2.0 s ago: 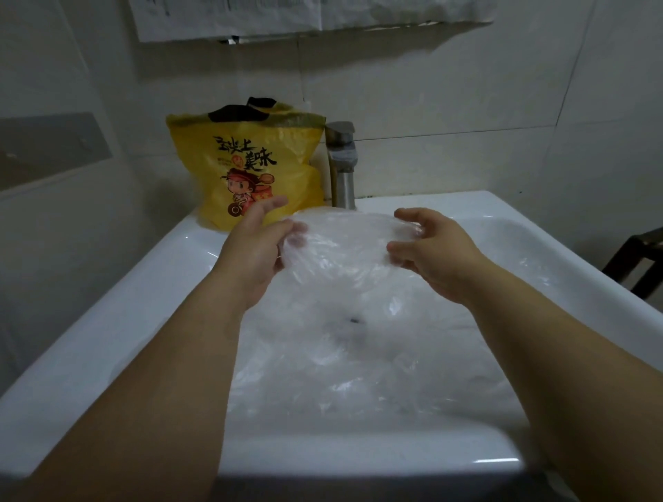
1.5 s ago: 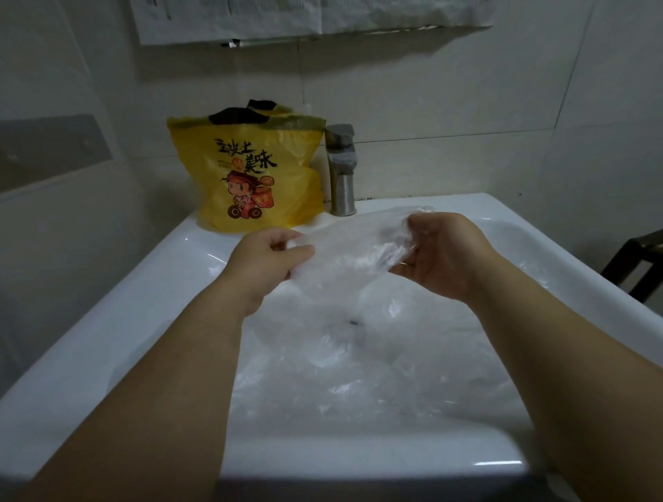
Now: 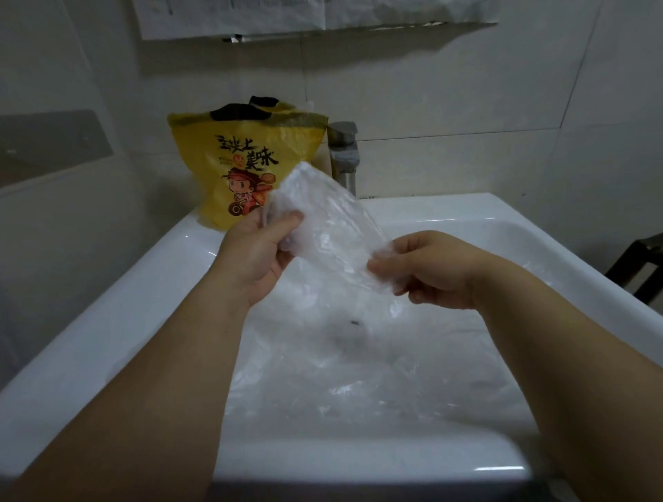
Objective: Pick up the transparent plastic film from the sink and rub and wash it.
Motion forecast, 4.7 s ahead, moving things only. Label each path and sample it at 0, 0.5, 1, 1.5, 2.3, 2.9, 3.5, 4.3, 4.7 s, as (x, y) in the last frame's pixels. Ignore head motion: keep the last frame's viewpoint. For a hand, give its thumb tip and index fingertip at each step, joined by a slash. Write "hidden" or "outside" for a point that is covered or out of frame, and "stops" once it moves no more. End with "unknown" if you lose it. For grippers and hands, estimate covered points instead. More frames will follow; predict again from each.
transparent plastic film: (329, 228) (317, 221) (309, 228) (311, 248) (356, 253) (337, 241) (355, 237) (353, 254) (354, 241)
left hand: (302, 212)/(301, 193) (347, 221)/(363, 236) (282, 203)/(290, 195) (309, 240)/(318, 242) (345, 258)/(364, 238) (326, 221)/(334, 219) (326, 240)/(343, 221) (315, 243)/(340, 246) (343, 257)/(341, 239)
right hand: (366, 268)/(365, 274) (335, 258)/(335, 260) (348, 230)/(336, 251) (314, 269)/(302, 263) (341, 239)/(371, 208) (332, 250)/(331, 254) (378, 243)/(367, 226) (364, 231)/(354, 241) (364, 263)/(358, 223)

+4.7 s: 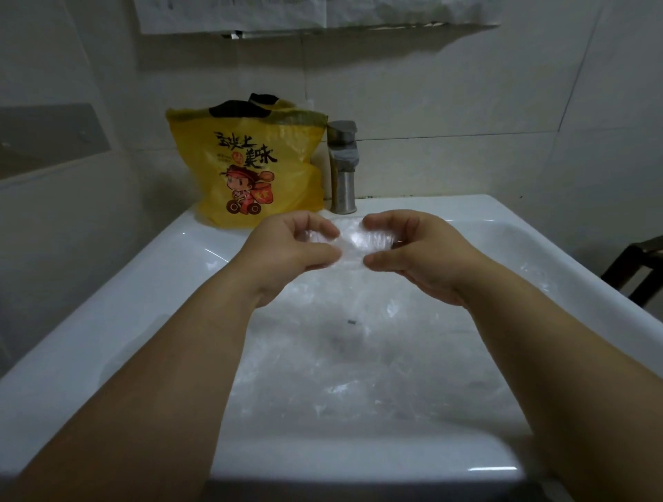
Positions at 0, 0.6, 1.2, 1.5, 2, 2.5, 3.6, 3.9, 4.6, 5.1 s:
transparent plastic film: (352, 240) (350, 238) (336, 212) (322, 228) (349, 246) (356, 233) (323, 205) (303, 221) (336, 225) (296, 154)
left hand: (341, 256)/(340, 238) (336, 232)/(338, 225) (337, 188)/(344, 202) (333, 203)/(362, 218) (333, 236)/(333, 253) (325, 237)/(343, 228) (348, 199)/(353, 210) (344, 207)/(374, 227) (314, 208)/(320, 215) (265, 130)/(268, 128)
right hand: (362, 263)/(356, 222) (367, 237)/(363, 238) (356, 226)/(352, 251) (337, 240)/(332, 263) (367, 243)/(360, 253) (382, 234)/(366, 223) (354, 231)/(343, 234) (332, 246)/(322, 252) (366, 245)/(360, 251) (327, 167)/(322, 174)

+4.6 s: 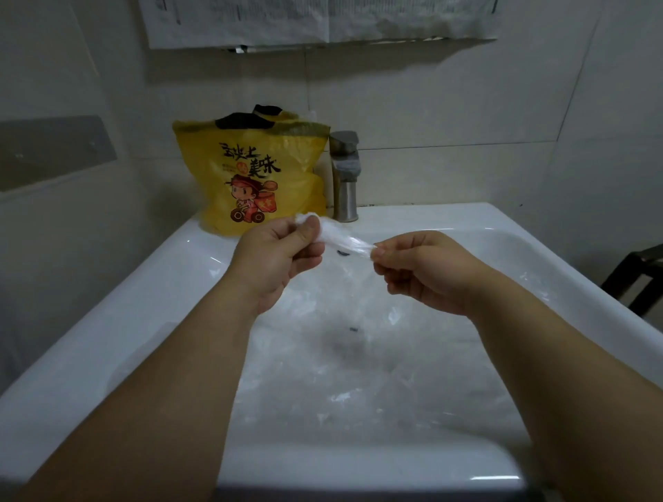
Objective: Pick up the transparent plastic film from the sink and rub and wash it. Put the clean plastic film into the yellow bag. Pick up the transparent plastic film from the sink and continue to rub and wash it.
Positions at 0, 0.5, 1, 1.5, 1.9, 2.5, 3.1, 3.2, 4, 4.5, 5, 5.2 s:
transparent plastic film: (338, 235) (299, 166) (215, 73) hidden hidden hidden hidden hidden hidden hidden hidden hidden
transparent plastic film: hidden hidden hidden hidden hidden (374, 321) (336, 243) (328, 239) (360, 248) (334, 242) (346, 248) (334, 256)
left hand: (316, 218)/(322, 225) (269, 142)/(272, 140) (186, 43)/(187, 38) (224, 63)/(222, 101) (276, 157)/(282, 180) (366, 316)/(336, 280) (308, 228)/(316, 234) (295, 234)/(306, 231) (345, 255)/(326, 230) (331, 261)/(350, 260) (344, 261)/(343, 257) (344, 265)/(342, 275)
right hand: (368, 255)/(362, 260) (329, 178)/(325, 185) (281, 100)/(281, 104) (288, 108)/(288, 109) (318, 178)/(314, 188) (370, 267)/(366, 278) (375, 240)/(381, 238) (381, 224)/(381, 238) (385, 240)/(382, 256) (351, 227)/(319, 237) (336, 278)/(335, 283) (327, 283)/(334, 293)

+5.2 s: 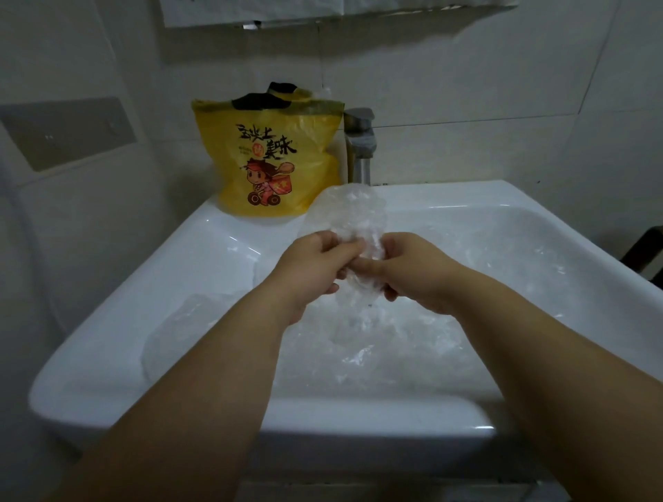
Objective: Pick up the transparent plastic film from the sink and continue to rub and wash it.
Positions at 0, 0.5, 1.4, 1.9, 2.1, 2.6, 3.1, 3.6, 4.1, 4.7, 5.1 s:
transparent plastic film: (352, 230) (344, 220) (351, 213) (364, 230) (375, 234) (359, 238) (375, 250) (378, 258) (341, 225) (351, 239) (355, 239)
left hand: (361, 238)/(360, 249) (305, 233)/(305, 210) (296, 195)/(320, 186) (302, 186)/(333, 194) (331, 224)/(342, 220) (300, 209)/(317, 212) (302, 265)/(311, 261) (358, 233)/(362, 248) (302, 191)/(320, 189) (290, 198)/(306, 222) (289, 202)/(285, 192)
right hand: (346, 256)/(352, 265) (394, 235)/(382, 222) (424, 210)/(405, 193) (437, 192)/(410, 195) (450, 195)/(446, 193) (424, 200)/(407, 209) (433, 175)/(406, 196) (410, 173)/(384, 201) (364, 209)/(340, 230) (392, 208)/(382, 221) (407, 203)/(407, 202)

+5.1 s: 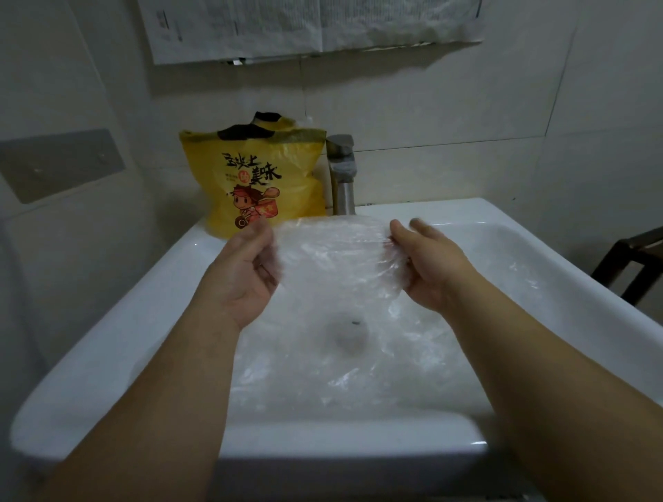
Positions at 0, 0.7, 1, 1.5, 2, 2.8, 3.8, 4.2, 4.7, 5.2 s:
transparent plastic film: (338, 261) (343, 267) (338, 260) (346, 250) (355, 259) (360, 233) (319, 286) (308, 289) (335, 251) (342, 253)
left hand: (274, 227)/(270, 217) (297, 252)/(292, 242) (288, 235)/(289, 231) (274, 221)/(245, 213) (335, 280)/(330, 272) (364, 282)/(364, 272) (322, 240)/(343, 251) (320, 269)/(332, 275) (331, 272)/(341, 247) (327, 240)/(343, 232)
right hand: (386, 225)/(387, 223) (390, 238)/(394, 223) (386, 228)/(383, 233) (396, 206)/(399, 205) (398, 191)/(359, 218) (337, 226)/(318, 245) (332, 261)/(339, 232) (311, 293)/(294, 274) (337, 244)/(340, 249) (343, 256)/(360, 235)

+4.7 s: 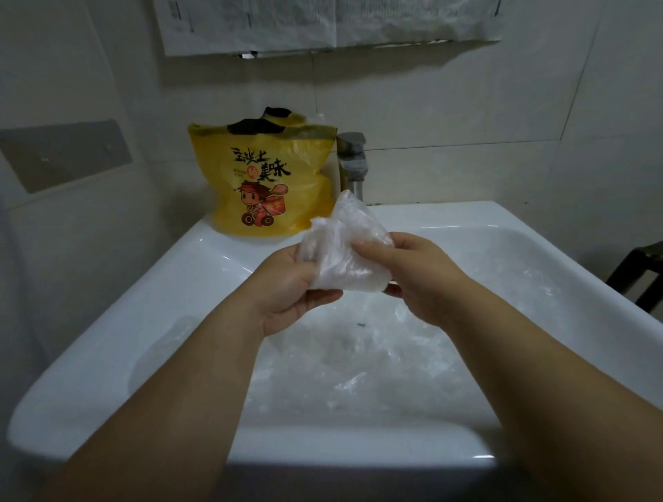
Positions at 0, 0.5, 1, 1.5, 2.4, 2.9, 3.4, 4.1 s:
transparent plastic film: (345, 250) (352, 253) (343, 260) (348, 253) (351, 269) (352, 266) (351, 260) (336, 234)
left hand: (339, 273)/(352, 247) (338, 239)/(353, 231) (338, 233)/(341, 234) (324, 255)/(337, 240) (309, 266)/(334, 264) (341, 274)/(342, 267) (332, 262)/(336, 239) (317, 220)/(315, 215)
right hand: (347, 244)/(349, 248) (353, 256)/(370, 235) (355, 258)/(349, 259) (366, 258)/(353, 240) (369, 235)/(355, 258) (361, 280)/(353, 253) (364, 263)/(362, 230) (358, 242)/(351, 254)

